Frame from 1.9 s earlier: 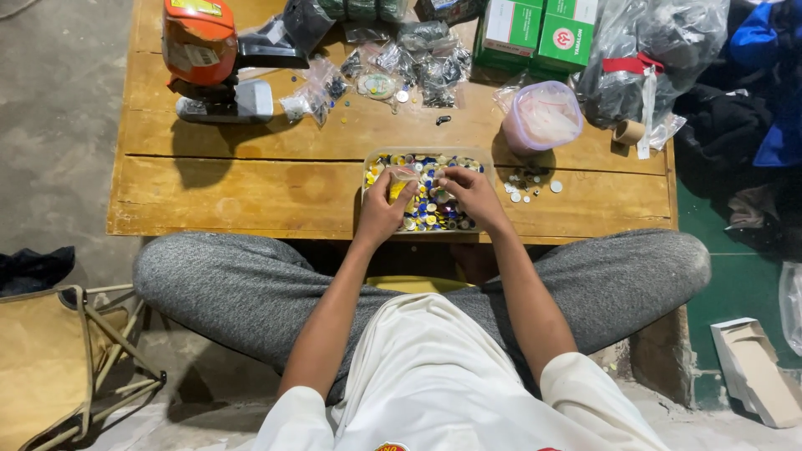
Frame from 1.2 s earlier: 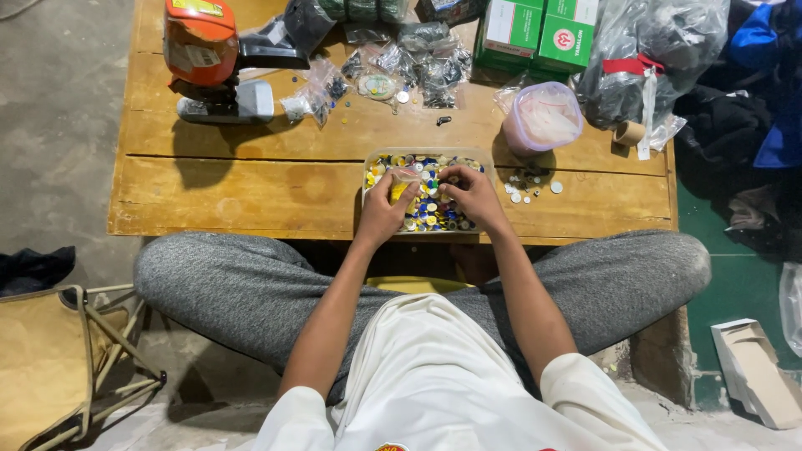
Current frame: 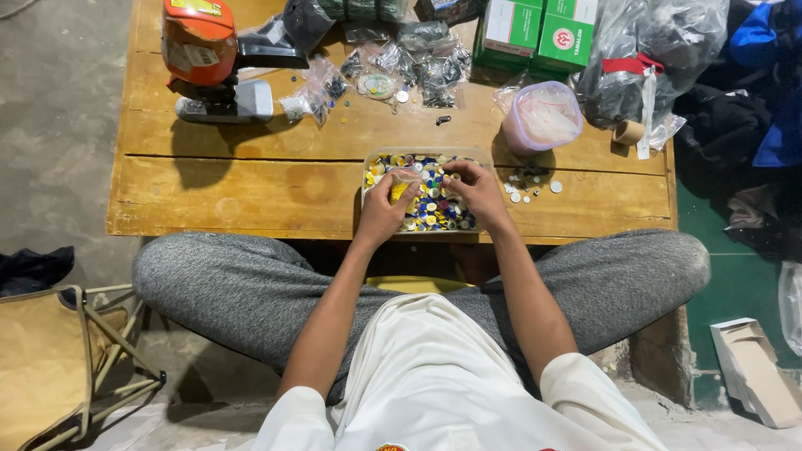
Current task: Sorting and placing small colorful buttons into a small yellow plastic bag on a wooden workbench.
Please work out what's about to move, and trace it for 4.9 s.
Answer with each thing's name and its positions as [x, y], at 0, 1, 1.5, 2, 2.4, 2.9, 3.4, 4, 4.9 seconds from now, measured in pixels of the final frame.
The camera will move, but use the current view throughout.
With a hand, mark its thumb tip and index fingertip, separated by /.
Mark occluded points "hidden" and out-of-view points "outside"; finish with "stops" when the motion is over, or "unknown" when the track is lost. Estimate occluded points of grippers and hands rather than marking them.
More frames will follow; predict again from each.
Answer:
small clear plastic bag of yellow buttons: [402, 184] [402, 183] [403, 183] [402, 184] [402, 184] [401, 185] [403, 186] [415, 197] [405, 180]
left hand: [417, 182]/[415, 179] [416, 182]/[415, 180] [417, 182]/[415, 180] [417, 182]/[416, 180] [417, 183]/[416, 179] [417, 184]/[413, 175] [417, 184]/[411, 173] [433, 203]/[428, 188] [425, 194]/[410, 170]
right hand: [441, 182]/[441, 165] [445, 187]/[444, 160] [455, 166]/[447, 158] [444, 185]/[446, 160] [435, 192]/[437, 164] [440, 186]/[436, 175] [437, 184]/[432, 174] [433, 187]/[435, 178] [438, 181]/[431, 174]

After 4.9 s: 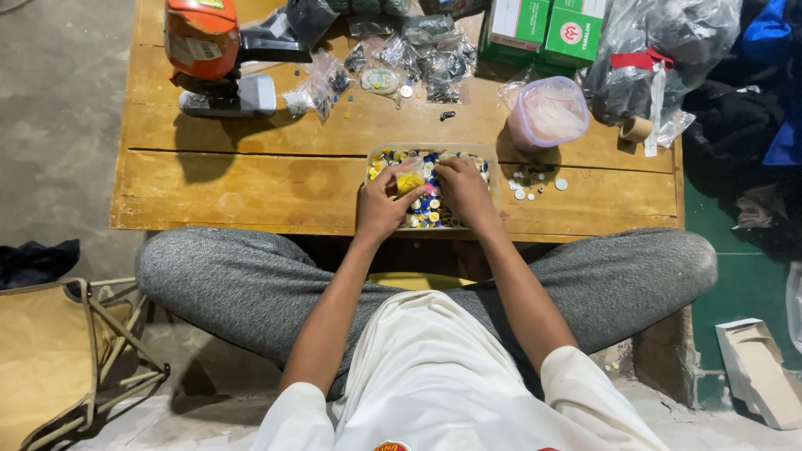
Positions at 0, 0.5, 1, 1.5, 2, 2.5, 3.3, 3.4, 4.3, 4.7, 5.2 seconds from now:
left hand: [429, 191]/[414, 166] [417, 181]/[408, 165] [411, 180]/[401, 159] [411, 180]/[403, 161] [427, 186]/[419, 169] [435, 191]/[430, 175] [414, 170]/[406, 167] [408, 170]/[400, 165] [415, 186]/[407, 162] [414, 186]/[409, 169] [409, 184]/[403, 167]
right hand: [442, 178]/[435, 171] [438, 197]/[432, 185] [439, 183]/[433, 172] [442, 177]/[438, 169] [440, 172]/[437, 161] [447, 172]/[443, 159] [423, 200]/[413, 177] [409, 210]/[409, 190] [458, 169]/[443, 157] [444, 185]/[439, 164] [430, 189]/[432, 169]

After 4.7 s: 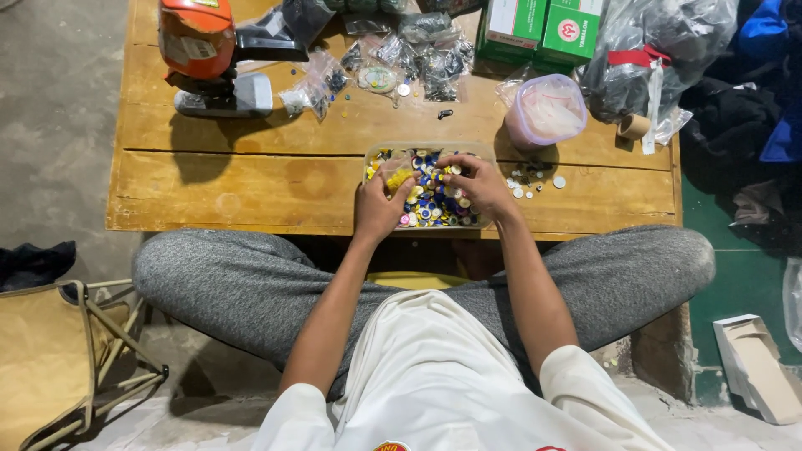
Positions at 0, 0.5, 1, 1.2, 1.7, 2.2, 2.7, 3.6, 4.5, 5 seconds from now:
small clear plastic bag of yellow buttons: [399, 174] [398, 176] [398, 176] [398, 176] [399, 178] [401, 181] [404, 185] [417, 196] [404, 176] [404, 175]
left hand: [411, 184]/[406, 167] [406, 182]/[400, 165] [410, 179]/[404, 161] [410, 180]/[403, 163] [411, 180]/[404, 162] [417, 184]/[407, 163] [423, 182]/[415, 172] [435, 204]/[433, 188] [422, 188]/[409, 169] [421, 188]/[406, 165]
right hand: [441, 183]/[436, 162] [428, 187]/[430, 167] [430, 185]/[432, 166] [433, 182]/[431, 167] [438, 180]/[436, 168] [436, 182]/[433, 174] [441, 182]/[437, 166] [432, 184]/[433, 176] [431, 196]/[421, 185] [445, 177]/[436, 162]

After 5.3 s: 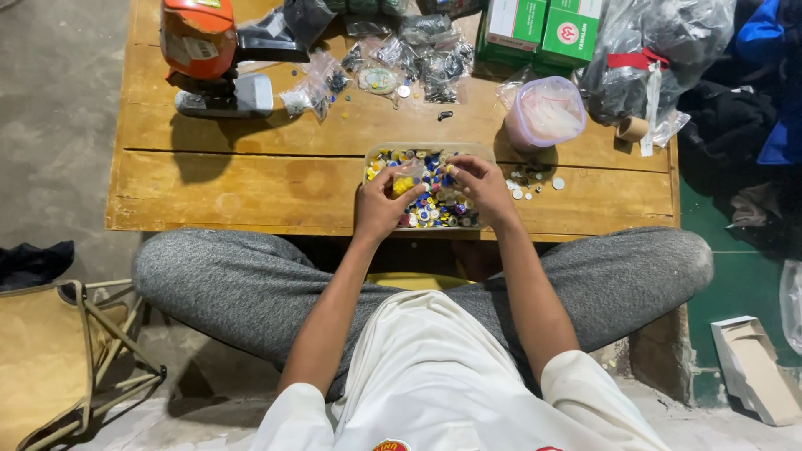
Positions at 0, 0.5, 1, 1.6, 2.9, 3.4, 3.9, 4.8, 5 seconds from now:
left hand: [425, 189]/[409, 171] [413, 180]/[406, 162] [411, 180]/[405, 162] [412, 181]/[406, 162] [435, 193]/[425, 178] [427, 199]/[411, 175] [427, 196]/[409, 172] [426, 184]/[412, 172] [417, 181]/[411, 171]
right hand: [444, 170]/[444, 156] [446, 176]/[445, 160] [439, 182]/[434, 174] [444, 179]/[441, 169] [450, 170]/[447, 162] [435, 195]/[426, 182] [435, 186]/[429, 172] [441, 181]/[435, 166] [438, 180]/[435, 168]

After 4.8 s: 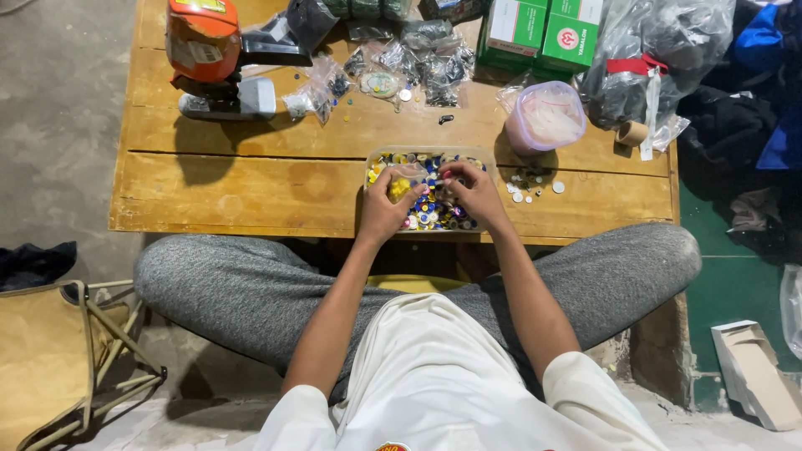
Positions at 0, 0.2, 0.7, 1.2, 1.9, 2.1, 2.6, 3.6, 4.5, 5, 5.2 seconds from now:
small clear plastic bag of yellow buttons: [403, 182] [402, 183] [398, 181] [400, 181] [395, 179] [396, 180] [395, 180] [416, 197] [409, 176] stops
left hand: [427, 186]/[413, 174] [418, 183]/[412, 174] [412, 175]/[413, 176] [415, 176]/[414, 176] [407, 176]/[411, 173] [407, 176]/[412, 173] [408, 174]/[412, 177] [438, 201]/[431, 192] [424, 189]/[411, 173] [423, 184]/[413, 168] [426, 192]/[411, 175]
right hand: [442, 184]/[436, 169] [439, 183]/[436, 171] [447, 179]/[444, 168] [451, 181]/[447, 158] [435, 210]/[432, 199] [446, 197]/[438, 187] [430, 198]/[428, 193] [435, 186]/[433, 184] [435, 208]/[432, 180] [448, 188]/[439, 171] [453, 183]/[446, 168]

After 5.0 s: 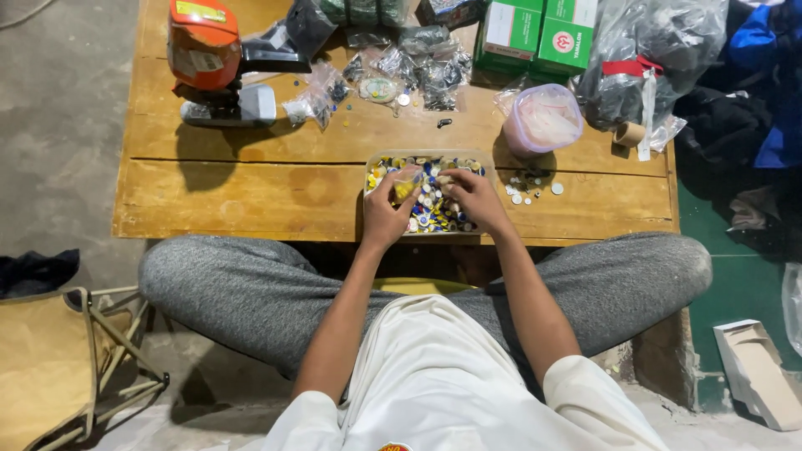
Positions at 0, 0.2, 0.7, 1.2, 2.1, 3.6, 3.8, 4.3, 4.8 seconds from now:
small clear plastic bag of yellow buttons: [406, 183] [409, 184] [405, 182] [404, 182] [406, 183] [419, 201] [418, 198] [406, 180] [417, 185]
left hand: [421, 187]/[411, 172] [425, 195]/[410, 179] [421, 191]/[406, 186] [416, 187]/[407, 174] [418, 190]/[411, 176] [437, 208]/[432, 189] [437, 200]/[430, 189] [422, 188]/[408, 165] [430, 202]/[416, 186]
right hand: [446, 191]/[438, 174] [452, 186]/[444, 171] [453, 186]/[443, 162] [441, 196]/[441, 162] [443, 194]/[440, 166] [432, 191]/[430, 187] [444, 181]/[438, 177] [433, 209]/[423, 187] [448, 180]/[436, 171]

